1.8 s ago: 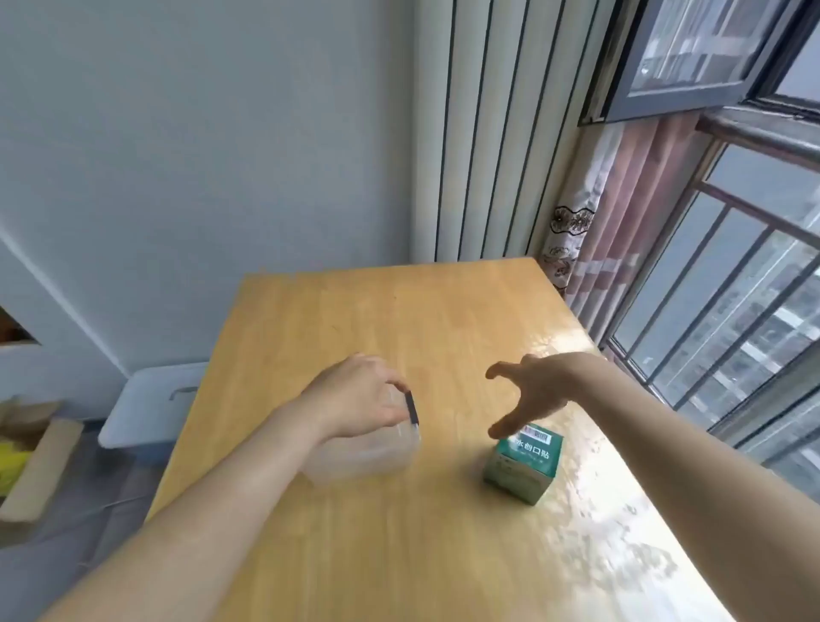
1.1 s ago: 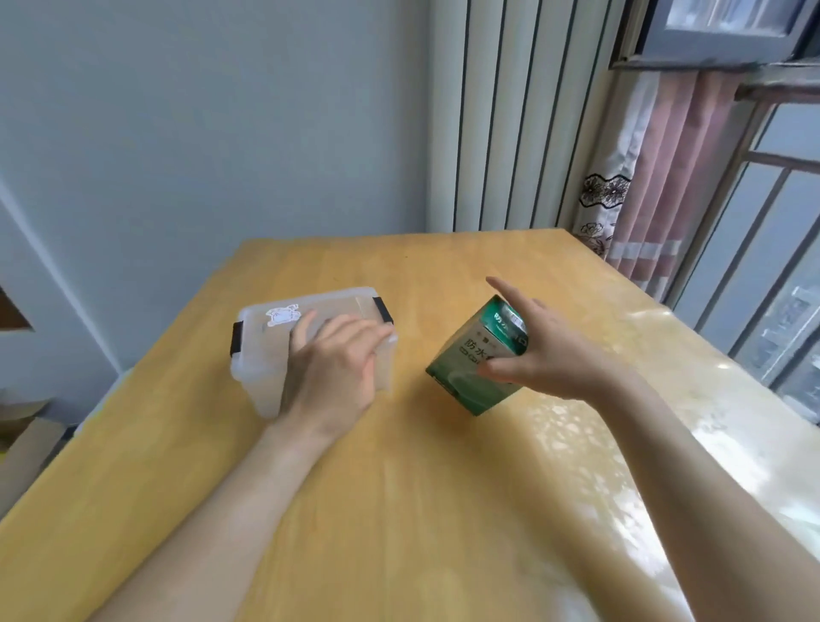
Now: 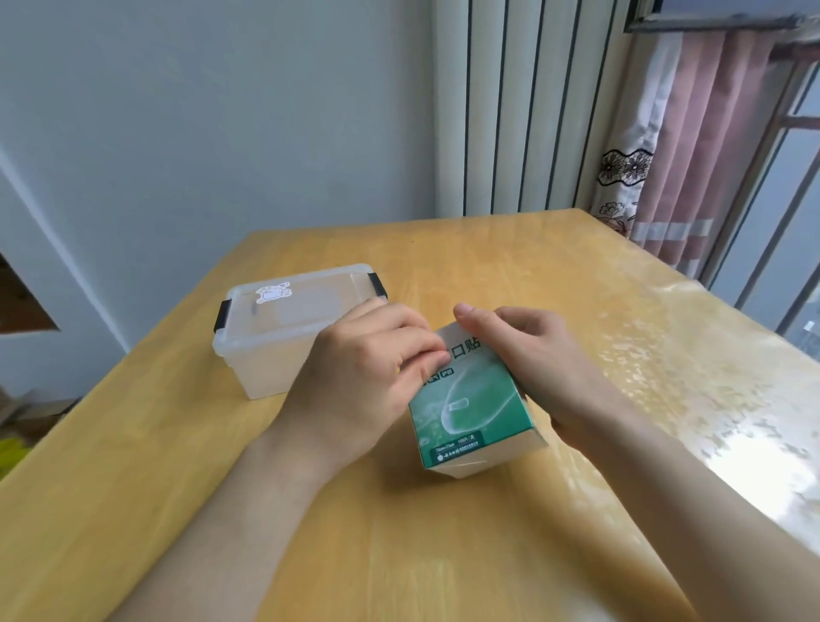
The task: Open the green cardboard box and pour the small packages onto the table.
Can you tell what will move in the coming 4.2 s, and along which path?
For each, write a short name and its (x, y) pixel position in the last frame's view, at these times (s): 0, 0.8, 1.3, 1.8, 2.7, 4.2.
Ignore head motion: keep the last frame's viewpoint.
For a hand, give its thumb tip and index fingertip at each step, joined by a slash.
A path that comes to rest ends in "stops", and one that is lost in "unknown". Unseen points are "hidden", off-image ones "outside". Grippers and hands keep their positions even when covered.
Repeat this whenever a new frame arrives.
green cardboard box: (471, 404) (468, 421) (458, 410) (468, 399) (457, 383) (477, 397)
left hand: (445, 349)/(440, 349) (412, 356)/(409, 361) (413, 335)/(406, 341) (461, 385)/(441, 310) (380, 295)/(378, 299) (439, 341)/(451, 316)
right hand: (457, 306)/(462, 346) (436, 312)/(456, 351) (431, 338)/(427, 290) (454, 322)/(445, 280) (465, 363)/(440, 300) (496, 382)/(469, 335)

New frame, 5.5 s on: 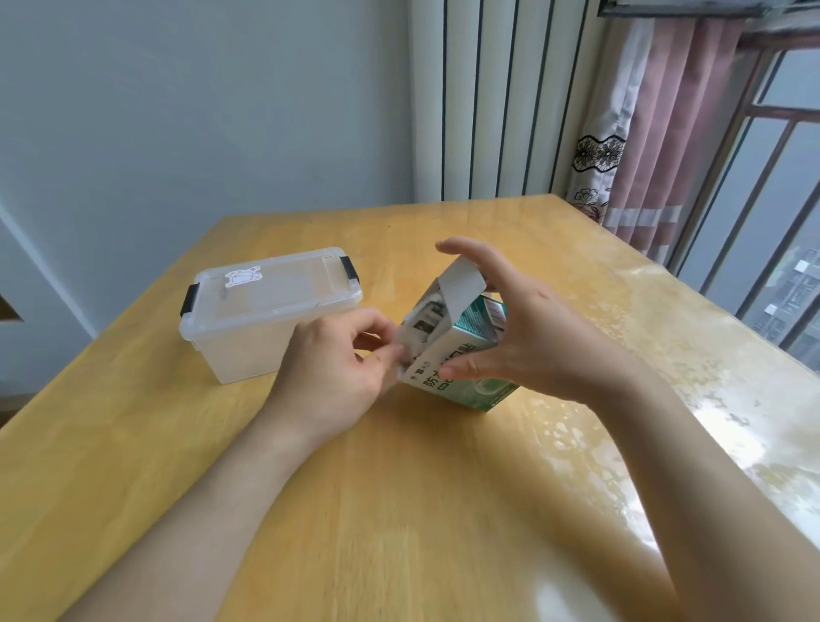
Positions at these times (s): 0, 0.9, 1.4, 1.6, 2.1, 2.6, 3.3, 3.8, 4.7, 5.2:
green cardboard box: (457, 349) (462, 317) (476, 296) (457, 304) (442, 314) (495, 297) (464, 328) (462, 331) (505, 276) (485, 280)
pile of small bandage packets: (423, 327) (372, 277) (397, 366) (397, 382) stops
left hand: (396, 346)/(398, 350) (344, 288)/(338, 243) (313, 366)/(383, 353) (370, 270)/(386, 253) (385, 330)/(386, 315) (351, 316)/(359, 293) (428, 290)/(437, 275) (442, 328)/(447, 312) (417, 353)/(407, 323) (388, 297)/(415, 300)
right hand: (438, 376)/(432, 246) (452, 332)/(459, 233) (472, 316)/(484, 222) (459, 340)/(441, 244) (438, 354)/(427, 235) (479, 302)/(535, 194) (450, 333)/(461, 242) (469, 358)/(444, 254) (506, 309)/(521, 236) (485, 318)/(496, 233)

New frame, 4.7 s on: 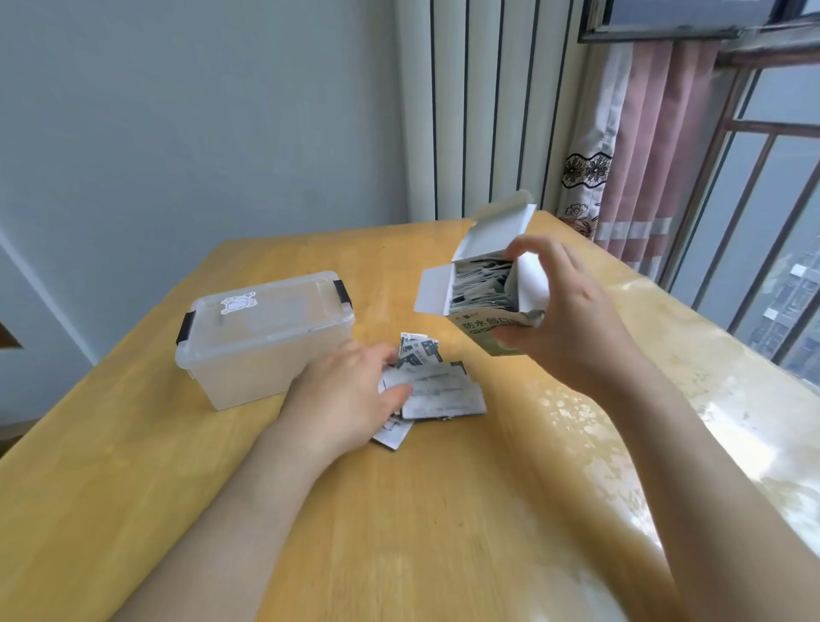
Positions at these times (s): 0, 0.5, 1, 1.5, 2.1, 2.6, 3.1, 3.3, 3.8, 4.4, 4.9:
green cardboard box: (492, 298) (472, 302) (440, 314) (452, 304) (491, 294) (490, 308) (435, 310) (431, 307) (469, 294) (468, 290) (447, 283)
left hand: (409, 374)/(400, 345) (378, 321)/(404, 324) (413, 339)/(421, 327) (390, 309)/(397, 302) (371, 301)/(379, 280) (435, 398)/(446, 377) (399, 342)/(414, 314) (385, 332)/(405, 313) (370, 296)/(368, 288) (411, 345)/(422, 313) (365, 289)/(381, 281)
right hand: (494, 329)/(506, 258) (474, 339)/(481, 257) (440, 353)/(442, 281) (459, 348)/(456, 276) (482, 336)/(491, 289) (482, 321)/(502, 270) (471, 351)/(427, 271) (469, 342)/(419, 269) (474, 342)/(464, 250) (496, 336)/(473, 245) (487, 324)/(469, 218)

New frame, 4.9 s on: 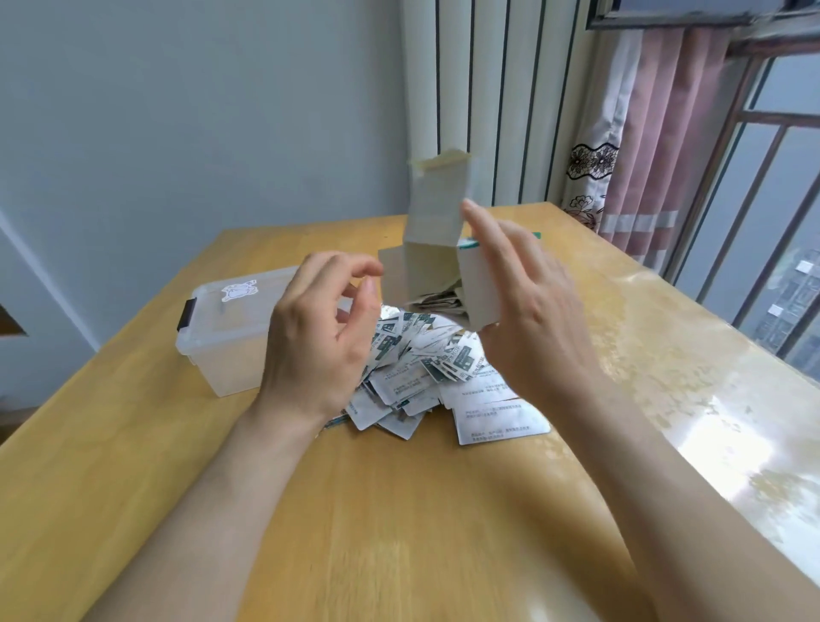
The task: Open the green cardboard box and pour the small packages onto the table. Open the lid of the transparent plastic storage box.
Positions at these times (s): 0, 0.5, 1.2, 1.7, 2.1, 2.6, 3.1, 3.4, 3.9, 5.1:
green cardboard box: (448, 272) (434, 288) (463, 238) (463, 295) (534, 267) (567, 291) (556, 295) stops
transparent plastic lid: (243, 308) (243, 308) (243, 308) (243, 308) (243, 308) (243, 308) (243, 308) (243, 308) (243, 308) (248, 254)
left hand: (366, 276)/(382, 269) (422, 328)/(413, 331) (385, 316)/(387, 272) (416, 326)/(390, 224) (459, 322)/(463, 232) (373, 332)/(386, 310) (282, 310)/(291, 295) (242, 307)/(248, 287) (190, 311)/(202, 294) (234, 294)/(218, 273)
right hand: (488, 314)/(472, 205) (472, 307)/(391, 238) (482, 258)/(429, 244) (476, 328)/(480, 250) (508, 315)/(566, 237) (539, 312)/(599, 273) (534, 302)/(591, 270) (582, 247)/(642, 243) (342, 277)/(345, 272) (334, 252)/(334, 250)

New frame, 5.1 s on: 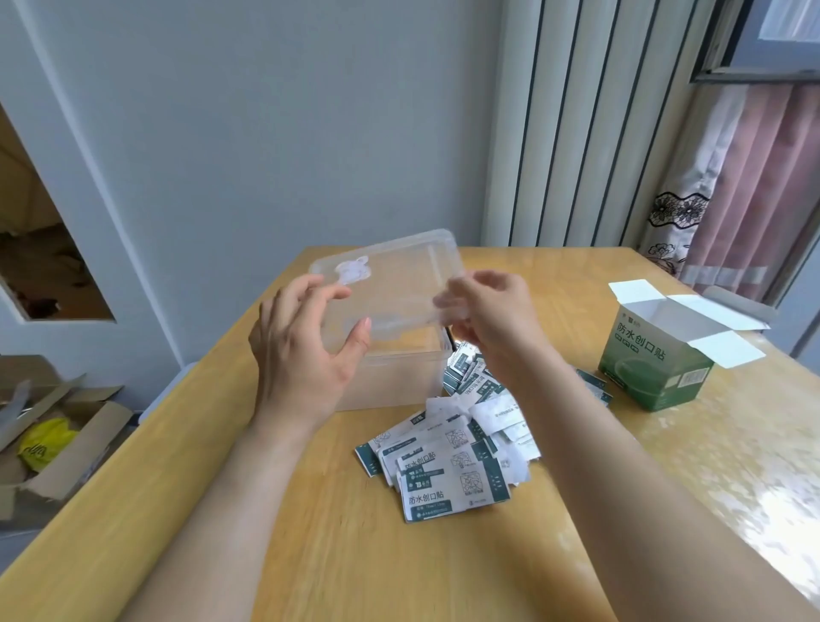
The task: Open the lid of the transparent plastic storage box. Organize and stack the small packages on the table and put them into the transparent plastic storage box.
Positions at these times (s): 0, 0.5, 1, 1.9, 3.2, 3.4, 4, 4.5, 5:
transparent plastic lid: (388, 285) (464, 307) (464, 321) stops
pile of small bandage packets: (469, 432) (469, 432) (469, 432) (465, 412) (491, 442) stops
stack of bandage packets: hidden hidden hidden hidden (475, 371) (461, 381) (513, 384) (510, 389) (496, 390)
left hand: (364, 320)/(347, 297) (333, 356)/(356, 349) (320, 351)/(354, 344) (429, 397)/(436, 359) (487, 367)/(476, 303) (493, 366)/(464, 317) (442, 416)/(431, 391) (422, 388)/(427, 374) (470, 360)/(479, 377)
right hand: (452, 287)/(449, 284) (516, 313)/(505, 298) (489, 327)/(480, 320) (482, 423)/(481, 389) (473, 389)/(458, 405) (480, 368)/(444, 392) (505, 392)/(495, 380) (498, 385)/(484, 376) (474, 398)/(476, 379)

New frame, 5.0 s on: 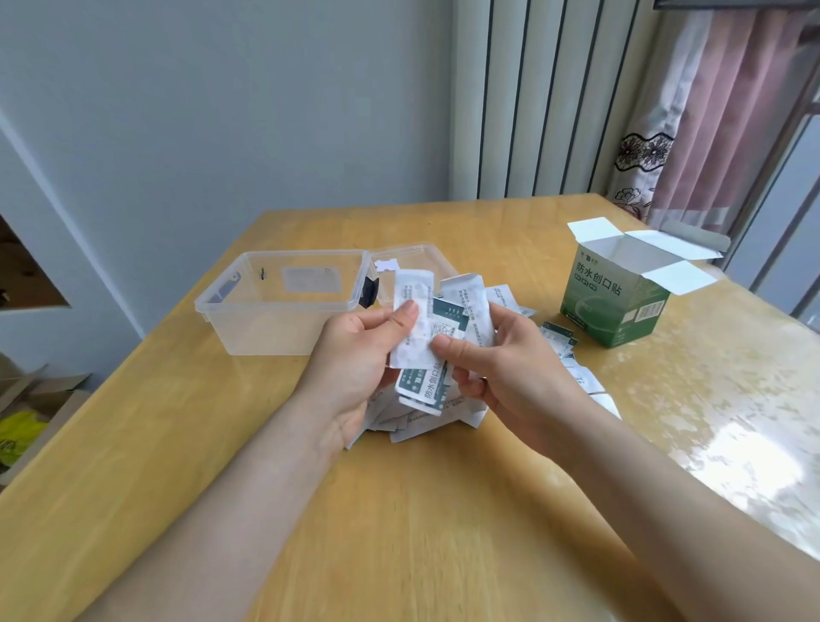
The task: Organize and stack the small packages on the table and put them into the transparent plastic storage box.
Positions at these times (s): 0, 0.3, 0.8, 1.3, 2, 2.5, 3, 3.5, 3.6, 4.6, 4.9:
stack of bandage packets: (451, 336) (455, 341) (459, 332) (467, 330) (448, 332) (418, 318) (417, 355) (438, 343) (434, 340) (386, 325) (364, 264)
left hand: (422, 307)/(433, 325) (425, 324)/(423, 307) (449, 352)/(453, 345) (429, 392)/(474, 347) (435, 312)/(412, 257) (447, 324)/(439, 263) (441, 300)/(430, 336) (472, 399)/(472, 272) (472, 390)/(465, 276) (355, 269)/(367, 269) (288, 296)/(277, 335)
right hand: (428, 346)/(431, 327) (440, 347)/(433, 327) (450, 338)/(437, 317) (452, 330)/(447, 316) (443, 313)/(419, 336) (432, 334)/(408, 333) (405, 372)/(432, 373) (428, 332)/(415, 343) (419, 337)/(421, 351) (373, 318)/(368, 307) (358, 263)/(352, 253)

